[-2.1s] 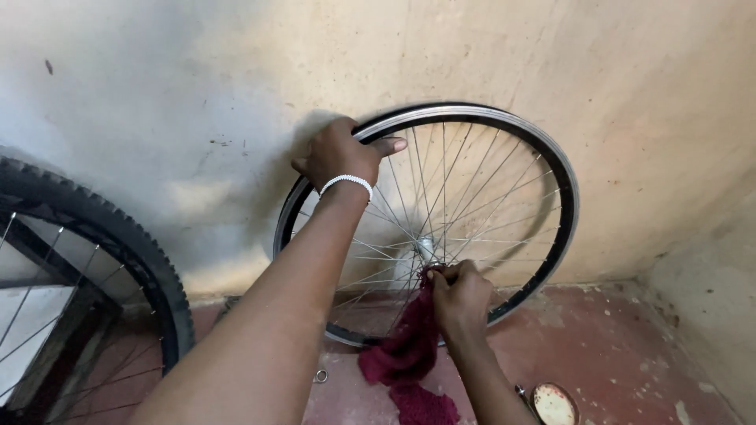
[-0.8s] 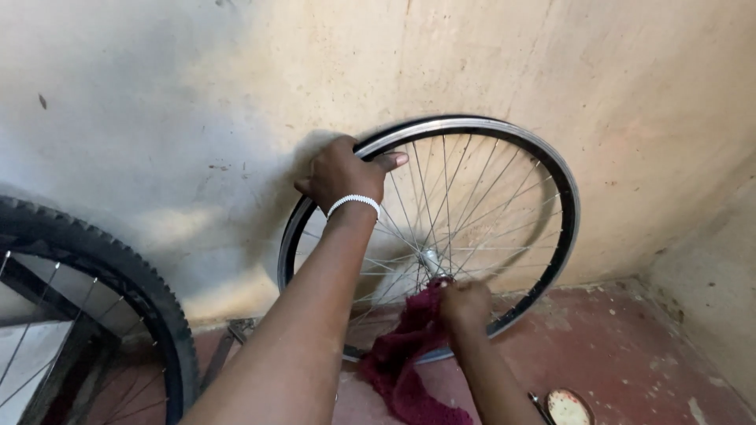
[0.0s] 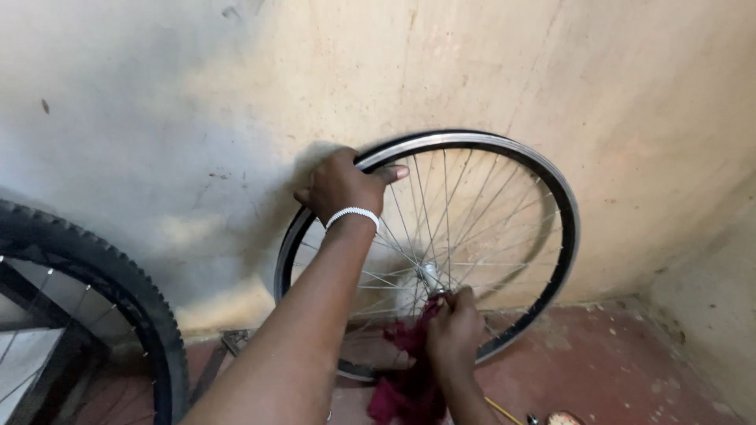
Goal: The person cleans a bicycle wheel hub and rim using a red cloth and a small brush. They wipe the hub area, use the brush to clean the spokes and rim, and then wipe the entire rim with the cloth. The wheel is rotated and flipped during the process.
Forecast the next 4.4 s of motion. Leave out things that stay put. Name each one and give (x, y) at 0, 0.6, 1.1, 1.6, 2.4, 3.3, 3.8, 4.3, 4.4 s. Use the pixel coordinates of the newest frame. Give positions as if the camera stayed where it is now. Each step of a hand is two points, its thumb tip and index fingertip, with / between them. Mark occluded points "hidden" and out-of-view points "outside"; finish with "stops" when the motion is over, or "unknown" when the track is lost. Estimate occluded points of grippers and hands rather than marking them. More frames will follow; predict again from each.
ragged dark red cloth: (411, 366) (411, 368) (422, 386) (411, 394) (412, 402) (401, 399) (413, 385) (416, 397) (422, 395)
left hand: (408, 168)/(372, 176) (409, 165)/(375, 175) (412, 169)/(379, 180) (414, 170)/(378, 178) (414, 172)/(382, 179) stops
right hand: (445, 304)/(449, 304) (446, 308)/(451, 311) (458, 306)/(460, 299) (453, 305)/(453, 293) (453, 308)/(451, 298) (431, 338)/(441, 302) (452, 327)/(459, 312) (463, 337)/(461, 339) (476, 323)/(473, 327)

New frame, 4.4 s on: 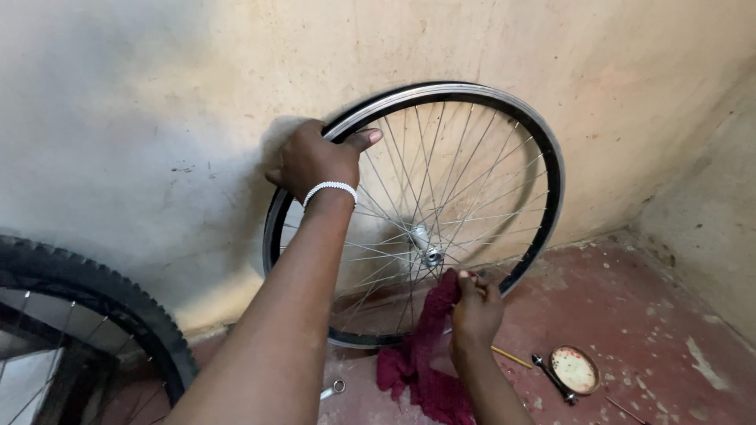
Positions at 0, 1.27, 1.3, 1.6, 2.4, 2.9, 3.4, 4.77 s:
ragged dark red cloth: (425, 354) (404, 336) (404, 338) (400, 338) (415, 364) (419, 376) stops
small round cap: (511, 399) (511, 399) (511, 399) (511, 399) (511, 399) (522, 406) (567, 385) hidden
left hand: (382, 131)/(350, 145) (379, 135)/(335, 129) (378, 134)/(335, 129) (379, 135)/(335, 132) (381, 128)/(339, 143) (384, 140)/(338, 147) (379, 140)/(338, 147) (320, 133)/(315, 139)
right hand: (466, 276)/(464, 281) (441, 257)/(442, 266) (439, 255)/(442, 269) (423, 274)/(424, 266) (397, 335)/(402, 323) (502, 407)/(533, 397) (555, 391)/(566, 384) (624, 334)/(625, 326)

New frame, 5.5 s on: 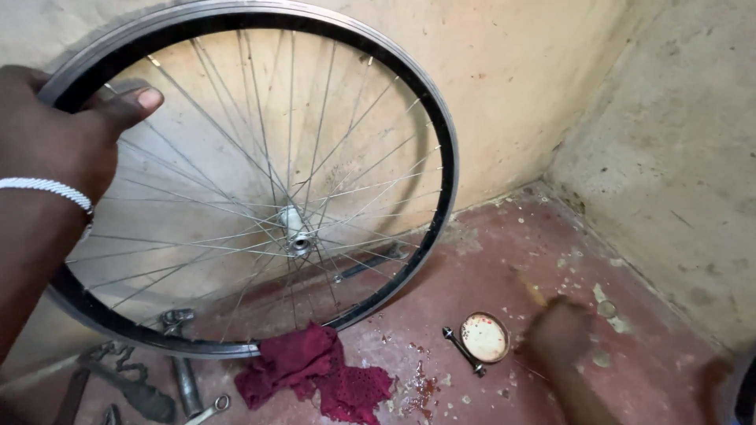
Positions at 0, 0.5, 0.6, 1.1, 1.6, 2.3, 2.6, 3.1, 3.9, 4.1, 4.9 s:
ragged dark red cloth: (310, 372) (291, 367) (296, 373) (395, 366) (387, 350) (410, 381) (403, 358) (369, 358) outside hidden (216, 290)
yellow toothbrush: (533, 293) (578, 282) stops
left hand: (140, 95)/(76, 93) (137, 92)/(64, 100) (136, 89)/(60, 95) (146, 93)/(67, 97) (156, 97)/(80, 101) (164, 99)/(86, 103) (168, 101)/(85, 107) (156, 90)/(69, 96) unknown
right hand: (546, 316)/(551, 308) (314, 384)/(314, 353) (327, 388)/(325, 361) (412, 369)/(416, 362) (371, 334)/(405, 302) (406, 380)/(418, 369) (393, 356)/(399, 334) (377, 352)/(376, 338) unknown

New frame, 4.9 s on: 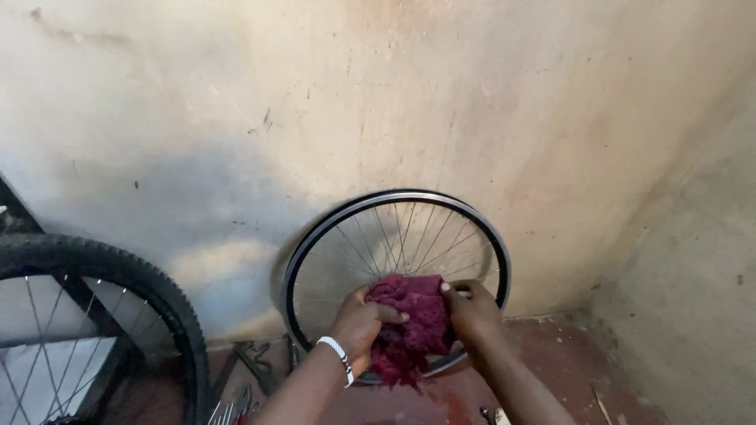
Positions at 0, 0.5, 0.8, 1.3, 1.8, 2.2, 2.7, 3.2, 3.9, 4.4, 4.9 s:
ragged dark red cloth: (409, 322) (392, 329) (391, 333) (421, 350) (415, 350) (413, 334) (423, 332) (402, 342) (409, 336) (397, 350) (393, 355)
left hand: (399, 324)/(400, 286) (386, 302)/(395, 300) (380, 299)/(381, 303) (424, 305)/(417, 305) (399, 291)/(411, 283) (370, 277)/(381, 274) (411, 312)/(407, 273) (378, 284)/(375, 279) (385, 302)/(383, 291) (390, 287)/(400, 291) (376, 283)/(378, 282)
right hand: (450, 292)/(448, 289) (415, 316)/(414, 310) (442, 285)/(436, 289) (454, 277)/(438, 280) (426, 295)/(410, 308) (436, 288)/(431, 300) (475, 277)/(469, 275) (431, 309)/(435, 304) (464, 312)/(465, 307) (424, 305)/(419, 318) (416, 307)/(410, 309)

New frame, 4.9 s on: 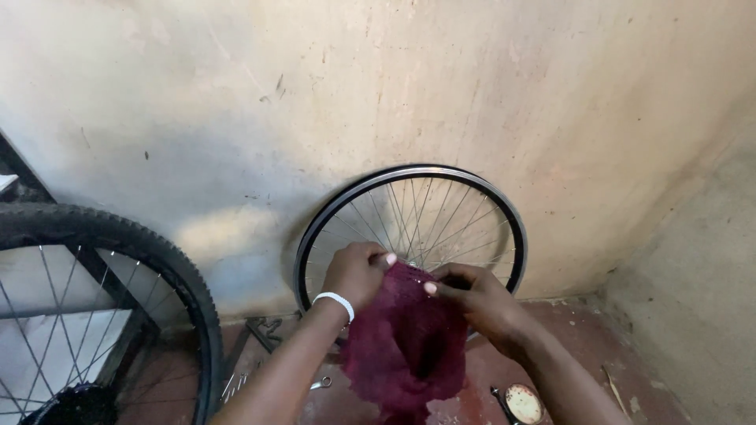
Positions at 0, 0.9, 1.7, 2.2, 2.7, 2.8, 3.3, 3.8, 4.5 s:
bare spoked bicycle wheel with black and silver rim: (411, 264) (411, 264) (411, 264) (411, 264) (411, 264) (411, 264) (411, 264) (424, 286) (445, 335)
ragged dark red cloth: (405, 338) (382, 360) (408, 350) (385, 349) (389, 335) (386, 348) (384, 334) (413, 373) (507, 390)
left hand: (388, 263)/(390, 262) (393, 289)/(390, 293) (371, 203)/(365, 180) (363, 197)/(368, 181) (364, 199)/(370, 181) (364, 198)/(371, 181) (361, 202)/(367, 186) (415, 221)/(395, 210) (441, 306)/(433, 307)
right hand: (431, 289)/(424, 291) (403, 311)/(402, 304) (415, 290)/(421, 295) (421, 293)/(424, 300) (419, 301)/(413, 295) (420, 295)/(418, 297) (419, 300)/(415, 299) (432, 343)/(417, 347) (517, 268)/(537, 291)

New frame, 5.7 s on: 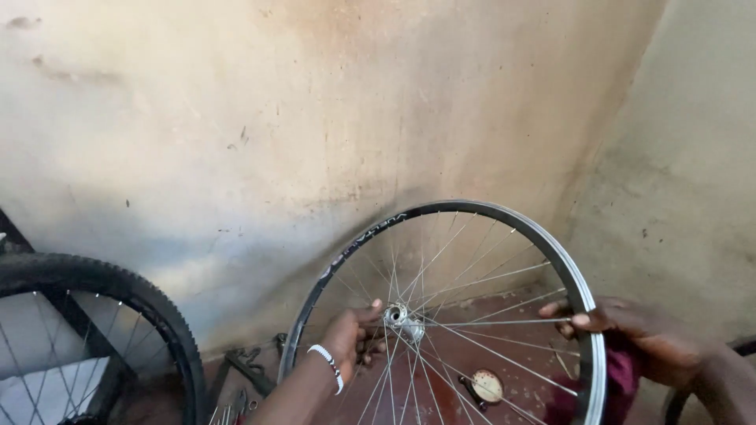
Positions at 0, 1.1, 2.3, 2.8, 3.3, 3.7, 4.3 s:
bare spoked bicycle wheel with black and silver rim: (416, 327) (352, 317) (409, 338) (397, 330) (383, 330) (372, 328) (360, 330)
ragged dark red cloth: (608, 380) (477, 298) (464, 267) (450, 260) (425, 287) (445, 303) (416, 273)
left hand: (377, 304)/(384, 321) (370, 332)/(351, 315) (373, 283)/(364, 285) (358, 278)/(341, 285) (351, 279)/(333, 288) (331, 267)/(314, 274) (366, 248)/(330, 258)
right hand: (578, 322)/(547, 319) (470, 225)/(467, 214) (411, 206)/(407, 229) (406, 196)/(399, 221) (436, 196)/(430, 222) (481, 216)/(466, 241) (396, 193)/(392, 224)

